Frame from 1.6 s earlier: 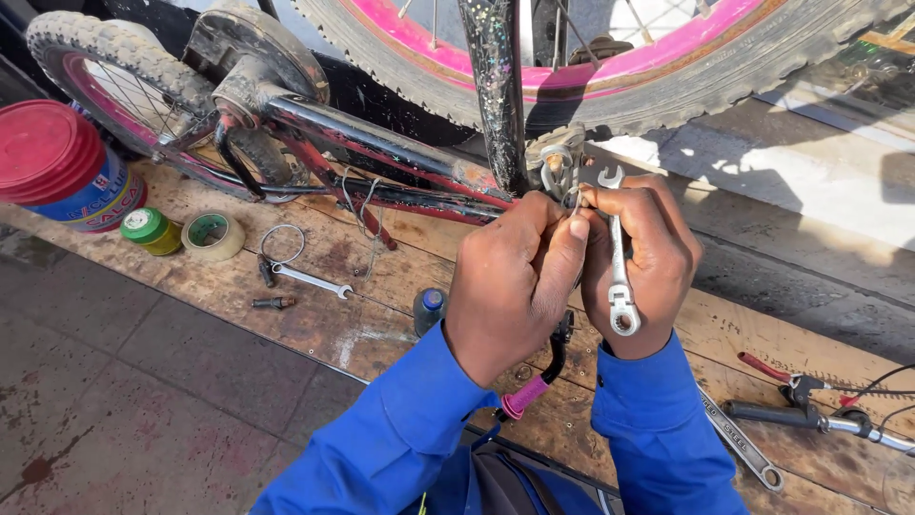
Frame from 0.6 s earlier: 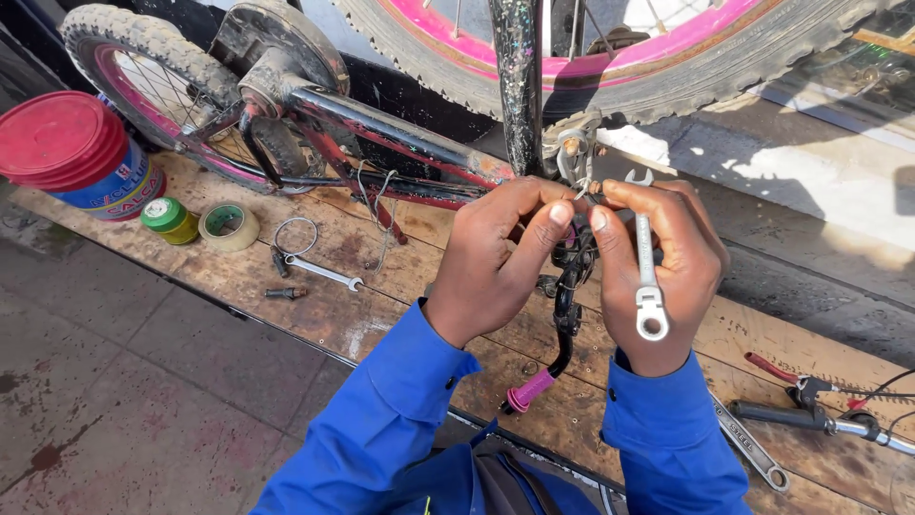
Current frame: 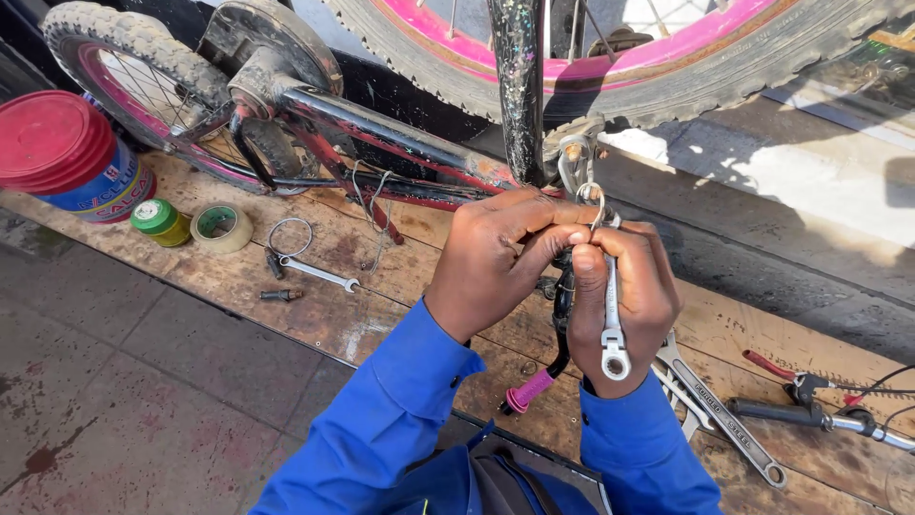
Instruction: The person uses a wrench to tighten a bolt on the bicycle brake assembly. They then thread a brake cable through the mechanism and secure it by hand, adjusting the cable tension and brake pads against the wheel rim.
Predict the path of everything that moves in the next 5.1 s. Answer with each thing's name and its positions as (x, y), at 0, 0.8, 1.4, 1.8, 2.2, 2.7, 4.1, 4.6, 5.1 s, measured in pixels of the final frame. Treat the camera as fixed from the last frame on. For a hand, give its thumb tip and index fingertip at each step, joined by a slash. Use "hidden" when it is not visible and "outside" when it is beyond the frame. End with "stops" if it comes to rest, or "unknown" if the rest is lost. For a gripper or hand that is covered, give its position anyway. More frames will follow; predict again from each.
silver flex-head ratchet wrench: (612, 298) (670, 271) (643, 295) (643, 306) (654, 304) (669, 262) (712, 297) (655, 256) (665, 254)
brake cable with black housing: (592, 197) (599, 184) (600, 197) (612, 196) (612, 195) (597, 187) (534, 191) (548, 191) (559, 211)
black handlebar with pink grips: (562, 308) (562, 308) (562, 308) (562, 308) (562, 308) (562, 308) (579, 275) (574, 292) (574, 292)
left hand: (578, 227)/(592, 213) (566, 230)/(609, 196) (564, 234)/(601, 204) (557, 222)/(609, 200) (564, 223)/(609, 197) (574, 251)/(606, 204) (595, 309)/(592, 321) (573, 213)/(589, 199) (577, 226)/(594, 198)
right hand: (588, 246)/(583, 236) (617, 209)/(612, 223) (587, 256)/(588, 252) (602, 252)/(586, 260) (606, 248)/(584, 265) (623, 204)/(608, 218) (688, 235)/(648, 233) (609, 216)/(606, 206) (600, 224)/(616, 200)

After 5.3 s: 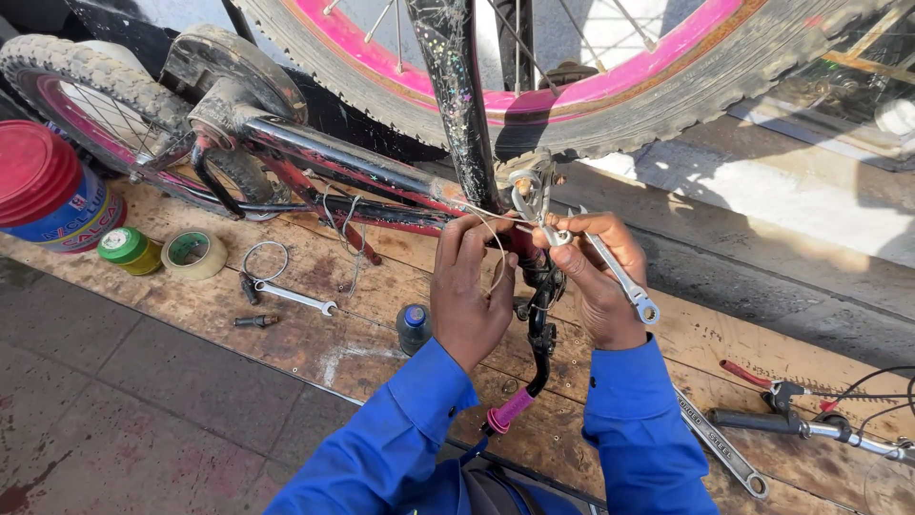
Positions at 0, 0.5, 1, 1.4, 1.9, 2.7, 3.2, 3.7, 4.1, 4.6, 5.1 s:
silver flex-head ratchet wrench: (613, 266) (600, 267) (615, 293) (624, 274) (597, 282) (649, 265) (609, 316) (616, 391) (637, 431) (648, 332) (591, 259)
brake cable with black housing: (497, 240) (534, 278) (602, 266) (597, 276) (552, 293) (594, 191) (584, 275) (558, 319) (537, 356) (618, 312) (446, 200)
metal brake caliper with pads: (532, 200) (545, 205) (547, 199) (537, 213) (538, 199) (538, 174) (538, 177) (530, 189) (543, 210) (553, 216) (553, 206)
left hand: (505, 249)/(509, 221) (515, 261)/(501, 231) (501, 267)/(498, 223) (533, 273)/(519, 244) (510, 200)/(517, 232) (576, 239)/(539, 200) (540, 196)/(542, 201) (539, 215)/(537, 236) (538, 257)/(514, 245) (526, 285)/(502, 249) (435, 138)/(426, 159)
right hand: (555, 247)/(567, 231) (576, 252)/(566, 252) (588, 250)/(566, 283) (598, 238)/(575, 250) (577, 248)/(552, 269) (596, 238)/(588, 244) (591, 302)/(570, 320) (580, 416)/(564, 427) (634, 458)/(568, 452) (632, 300)/(591, 286) (557, 241)/(553, 230)

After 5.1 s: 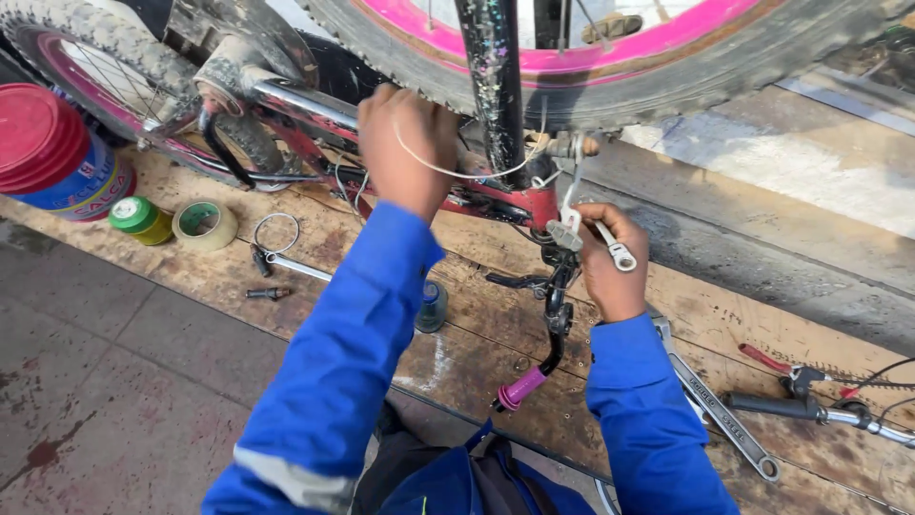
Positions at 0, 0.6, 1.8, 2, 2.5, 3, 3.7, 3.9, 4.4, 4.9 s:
silver flex-head ratchet wrench: (609, 240) (616, 262) (633, 275) (621, 268) (679, 301) (711, 320) (697, 335) (704, 350) (705, 370) (787, 380)
brake cable with black housing: (457, 175) (486, 147) (501, 256) (501, 242) (621, 279) (629, 280) (675, 268) (694, 269) (687, 286) (707, 318)
black handlebar with pink grips: (558, 293) (558, 293) (558, 293) (558, 293) (572, 292) (575, 296) (582, 302) (592, 300) (587, 293) (570, 277)
left hand: (448, 106)/(438, 130) (475, 152)/(445, 122) (529, 260)/(537, 273) (546, 256)/(545, 263) (552, 267)/(544, 261) (565, 268)/(558, 260) (578, 260)/(565, 262) (597, 257)/(588, 247) (624, 310)/(617, 303) (684, 293)/(708, 290)
right hand: (574, 220)/(570, 209) (572, 244)/(578, 233) (591, 253)/(601, 249) (590, 257)/(596, 249) (641, 291)/(645, 287) (671, 289)/(671, 300) (655, 297)/(656, 314) (661, 319)/(667, 337) (652, 345)/(651, 349) (770, 364)/(719, 361)

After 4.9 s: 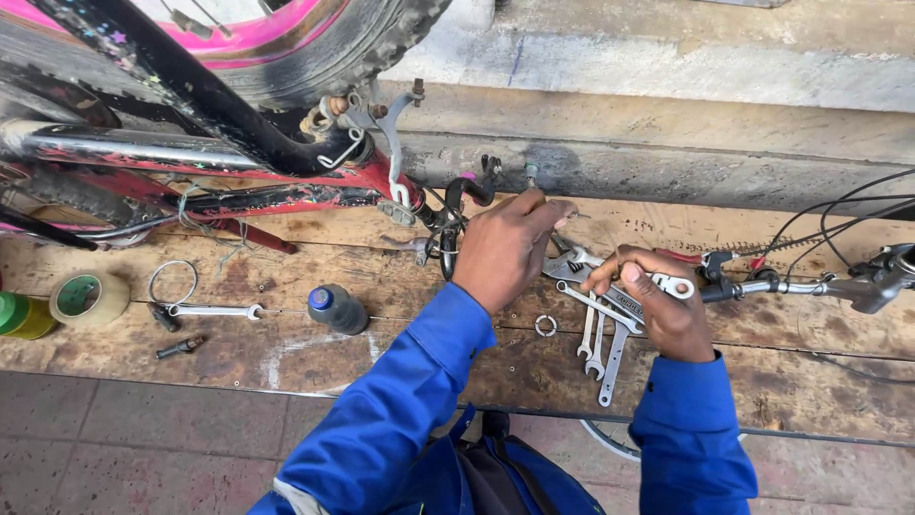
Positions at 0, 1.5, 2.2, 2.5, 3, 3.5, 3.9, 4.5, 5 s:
silver flex-head ratchet wrench: (646, 278) (565, 315) (551, 251) (503, 255) (589, 219) (594, 284) (608, 249) (529, 339) (501, 347)
brake cable with black housing: (569, 240) (498, 307) (470, 292) (476, 321) (533, 194) (546, 240) (557, 208) (492, 285) (486, 278)
black handlebar with pink grips: (449, 236) (449, 236) (452, 259) stops
left hand: (545, 222)/(566, 212) (464, 319)/(494, 323) (438, 267)/(429, 237) (416, 277)/(434, 286) (440, 295)/(442, 289) (483, 451)/(525, 382) (516, 493)/(568, 440) (415, 434)/(442, 400) (366, 402)/(369, 398)
right hand: (626, 267)/(590, 278) (512, 329)/(520, 335) (513, 221)/(506, 243) (488, 246)/(481, 243) (548, 195)/(548, 201) (553, 285)/(551, 279) (575, 249)/(563, 248) (512, 318)/(494, 322) (495, 310)/(476, 322)

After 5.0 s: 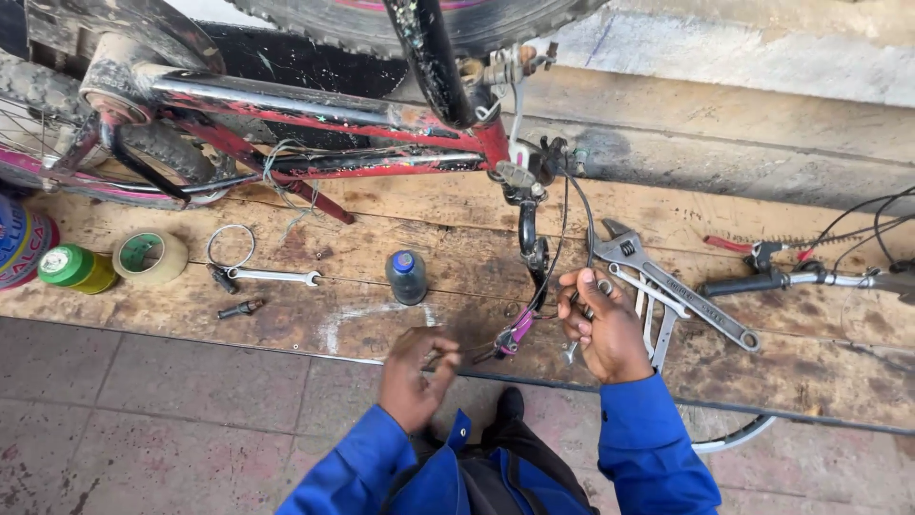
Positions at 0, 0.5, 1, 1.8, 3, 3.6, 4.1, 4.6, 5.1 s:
silver flex-head ratchet wrench: (589, 308) (636, 297) (641, 300) (628, 272) (584, 181) (628, 7) (614, 12) (600, 17) (587, 21)
brake cable with black housing: (590, 236) (653, 210) (647, 197) (633, 200) (587, 230) stops
black handlebar with pink grips: (528, 229) (534, 225) (533, 225) (534, 226) (546, 218) stops
left hand: (454, 354)/(453, 352) (558, 301)/(559, 301) (559, 303)/(542, 320) (573, 325)/(568, 304) (500, 177)/(490, 140) (528, 139)/(500, 92) (552, 123)/(545, 80) (534, 96)/(523, 59) (520, 102)/(514, 68)
right hand: (585, 272)/(564, 284) (670, 257)/(596, 257) (614, 284)/(580, 303) (616, 251)/(584, 259) (564, 193)/(570, 154) (599, 22)/outside outside (527, 46)/(592, 69) (549, 21)/(596, 40)

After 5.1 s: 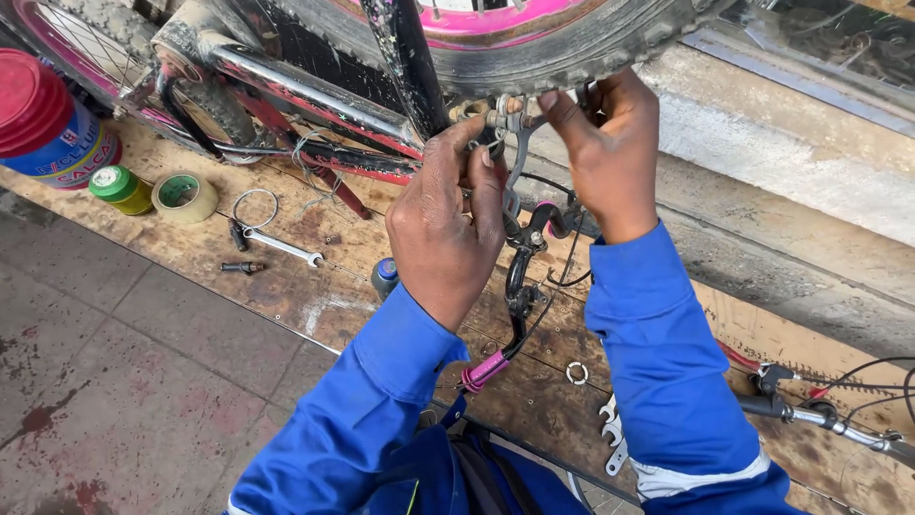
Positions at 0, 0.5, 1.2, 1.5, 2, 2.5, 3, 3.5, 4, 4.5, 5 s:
silver flex-head ratchet wrench: (580, 97) (543, 160) (541, 174) (541, 179) (540, 182) (585, 194) (566, 210) (539, 219) (524, 209) (555, 226) (543, 211)
metal brake caliper with pads: (518, 136) (501, 142) (504, 136) (504, 137) (505, 137) (514, 148) (511, 155) (507, 148) (493, 151) (501, 159) (498, 151)
left hand: (479, 156)/(479, 123) (471, 154)/(466, 137) (468, 164)/(475, 143) (488, 171)/(476, 141) (497, 174)/(475, 131) (482, 146)/(489, 113) (484, 151)/(482, 131) (476, 153)/(470, 136) (457, 192)/(467, 133) (472, 167)/(414, 148) (469, 171)/(464, 157)
right hand: (545, 88)/(587, 117) (502, 144)/(508, 123) (505, 144)/(502, 134) (501, 147)/(504, 140) (504, 142)/(507, 143) (538, 152)/(551, 120) (523, 186)/(530, 169) (503, 197)/(493, 189) (475, 174)/(481, 170) (505, 187)/(528, 166) (499, 171)/(506, 166)

